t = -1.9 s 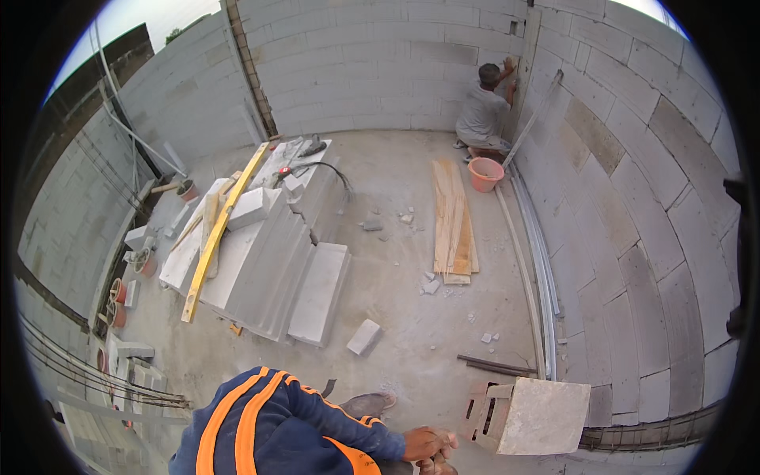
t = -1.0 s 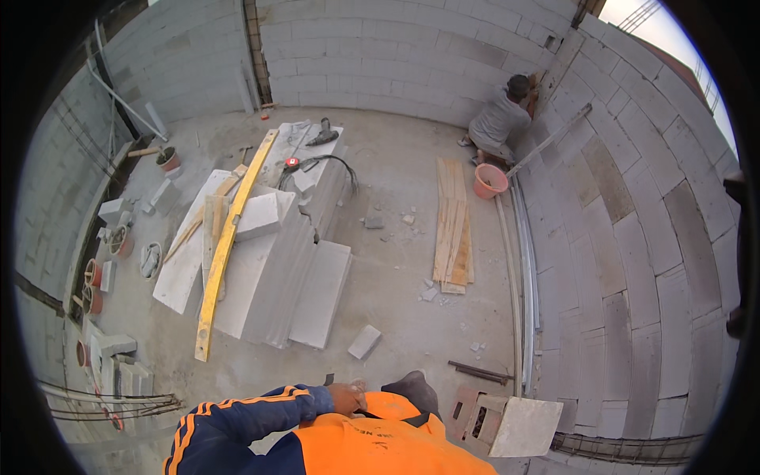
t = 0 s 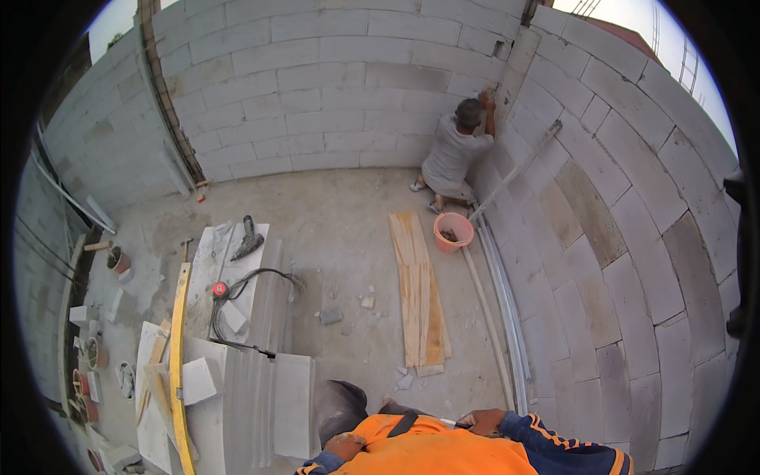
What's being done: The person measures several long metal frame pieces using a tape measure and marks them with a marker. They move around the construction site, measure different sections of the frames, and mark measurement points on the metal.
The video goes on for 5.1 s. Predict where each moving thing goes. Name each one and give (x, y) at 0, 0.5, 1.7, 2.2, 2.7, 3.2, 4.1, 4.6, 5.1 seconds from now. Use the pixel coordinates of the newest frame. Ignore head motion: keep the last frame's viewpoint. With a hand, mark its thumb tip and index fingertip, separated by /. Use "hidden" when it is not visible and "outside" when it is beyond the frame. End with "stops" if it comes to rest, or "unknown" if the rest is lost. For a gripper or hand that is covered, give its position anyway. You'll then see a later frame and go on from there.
red tape measure with yellow blade: (220, 290) (220, 290) (233, 292) hidden hidden hidden (293, 437) (288, 470) outside
black marker with white cap: (454, 424) (380, 361) hidden hidden hidden hidden (275, 431) (263, 448) outside
left hand: (362, 446)/(364, 444) (306, 411)/(309, 411) (434, 371)/(438, 371) (395, 357)/(398, 359) (433, 321)/(437, 321) (431, 371)/(431, 374) (290, 426)/(293, 423) (258, 469)/(270, 448) outside
right hand: (455, 439)/(453, 438) (384, 373)/(390, 375) (239, 299)/(233, 286) (231, 301)/(222, 286) (228, 301)/(219, 290) (234, 284)/(226, 272) (291, 428)/(288, 430) (276, 464)/(286, 454) outside

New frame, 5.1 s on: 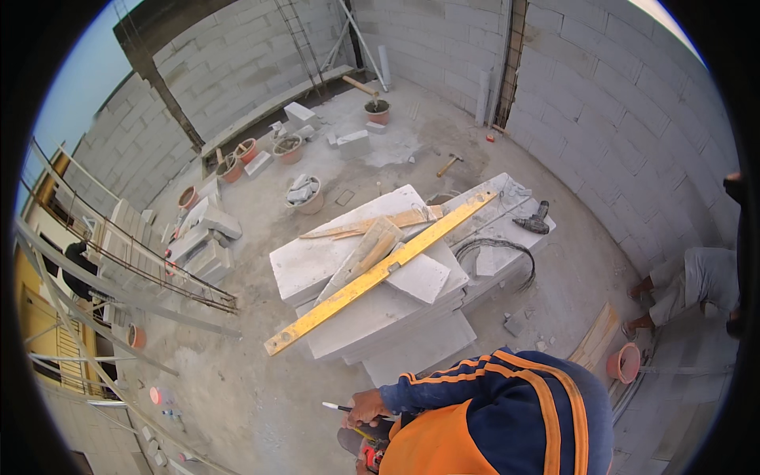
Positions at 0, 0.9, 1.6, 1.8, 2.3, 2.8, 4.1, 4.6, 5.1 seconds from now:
red tape measure with yellow blade: (373, 456) (211, 453) (178, 394) (173, 379) (175, 363) (176, 352) (165, 337) (118, 321) (147, 311)
black marker with white cap: (342, 407) (199, 313) (218, 278) (237, 290) (239, 328) (234, 331) (233, 338) stops
left hand: (355, 446)/(371, 433) (237, 442)/(247, 444) (191, 390)/(198, 399) (180, 370)/(183, 376) (178, 352)/(175, 354) (180, 339)/(178, 338) (166, 329)/(162, 330) unknown
right hand: (347, 424)/(351, 426) (193, 315)/(193, 311) (211, 277)/(214, 279) (231, 290)/(234, 293) (235, 332)/(235, 334) (228, 334)/(229, 335) stops

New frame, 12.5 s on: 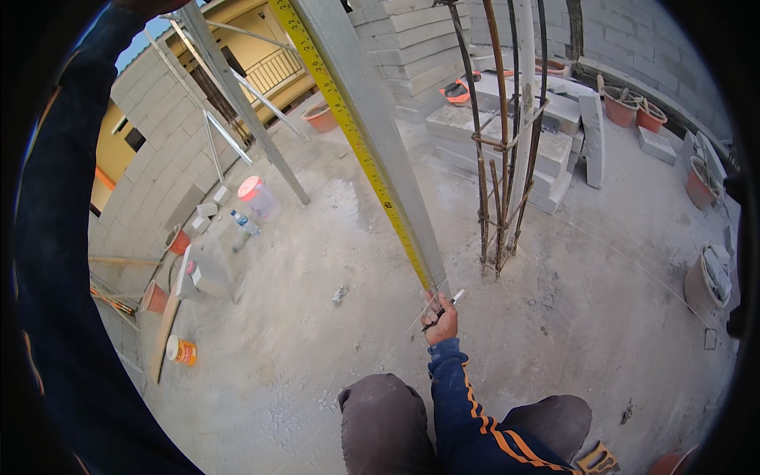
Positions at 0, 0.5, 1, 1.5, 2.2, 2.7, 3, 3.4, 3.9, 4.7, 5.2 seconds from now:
red tape measure with yellow blade: (196, 4) outside outside outside outside outside outside outside outside outside outside
black marker with white cap: (442, 311) (487, 278) (473, 211) (432, 217) (436, 201) (438, 195) (447, 192) (436, 135) (394, 22) (391, 19) (390, 13)
right hand: (442, 293)/(437, 291) (500, 263)/(477, 270) (452, 186)/(447, 170) (403, 181)/(410, 172) (401, 171)/(406, 163) (405, 163)/(407, 162) (421, 160)/(421, 155) (389, 94)/(397, 86) outside outside outside

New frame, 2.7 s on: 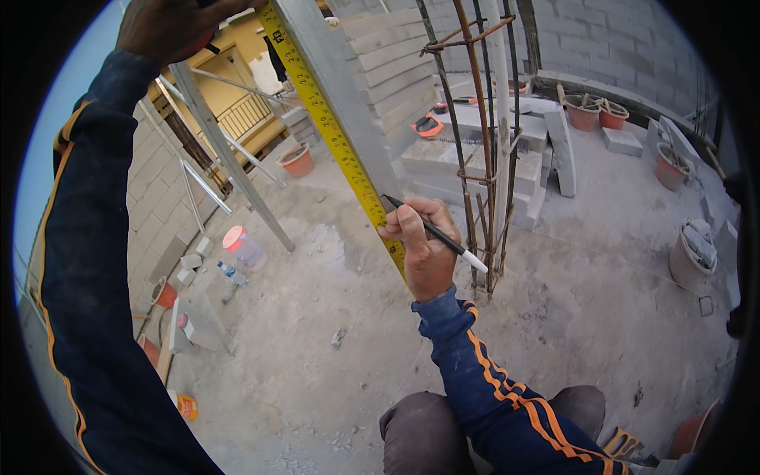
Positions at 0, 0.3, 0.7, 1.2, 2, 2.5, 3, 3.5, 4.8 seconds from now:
red tape measure with yellow blade: (196, 43) (197, 39) (232, 6) (241, 5) (248, 3) (248, 4) (250, 4) (140, 188) (348, 402)
black marker with white cap: (436, 233) (442, 229) (437, 183) (396, 78) (394, 76) (392, 70) (420, 72) (488, 109) (322, 391)
left hand: (256, 4)/outside (261, 0)/outside (271, 6)/outside (275, 6)/outside (276, 8)/outside (277, 8)/outside (280, 6)/outside (188, 167)/(177, 155) (338, 373)/(347, 368)
right hand: (403, 207)/(404, 206) (416, 203)/(414, 197) (394, 148)/(397, 138) (339, 49)/(342, 48) (337, 45)/(340, 49) (341, 39)/(344, 48) (382, 39)/(380, 45) (426, 71)/(428, 60) (288, 364)/(278, 350)

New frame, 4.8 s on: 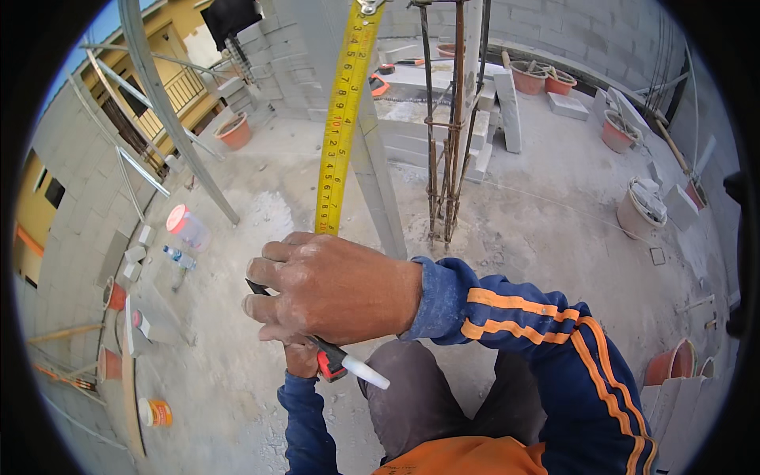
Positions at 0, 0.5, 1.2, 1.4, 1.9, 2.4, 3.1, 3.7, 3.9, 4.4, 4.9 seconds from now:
red tape measure with yellow blade: (330, 362) (307, 380) (308, 386) (307, 387) (307, 381) (292, 368) (288, 370) (297, 393) (294, 393) (305, 403) (316, 363)
black marker with white cap: (323, 344) (378, 204) (377, 197) (374, 197) (363, 160) (319, 51) (302, 45) (442, 281) (442, 288) (428, 289) (471, 252)
left hand: (315, 332)/(320, 326) (267, 363)/(284, 355) (271, 370)/(288, 365) (271, 371)/(288, 366) (275, 369)/(288, 361) (281, 363)/(292, 357) (278, 368)/(291, 363) (262, 376)/(276, 367) (261, 376)/(275, 368) (275, 384)/(287, 379) (309, 334)/(312, 342)
right hand: (279, 321)/(266, 306) (360, 163)/(373, 153) (362, 154)/(375, 150) (360, 155)/(372, 150) (346, 108)/(357, 96) (307, 0)/outside outside (429, 257)/(428, 251) (427, 268)/(423, 265) (411, 272)/(408, 269) (464, 228)/(436, 211)

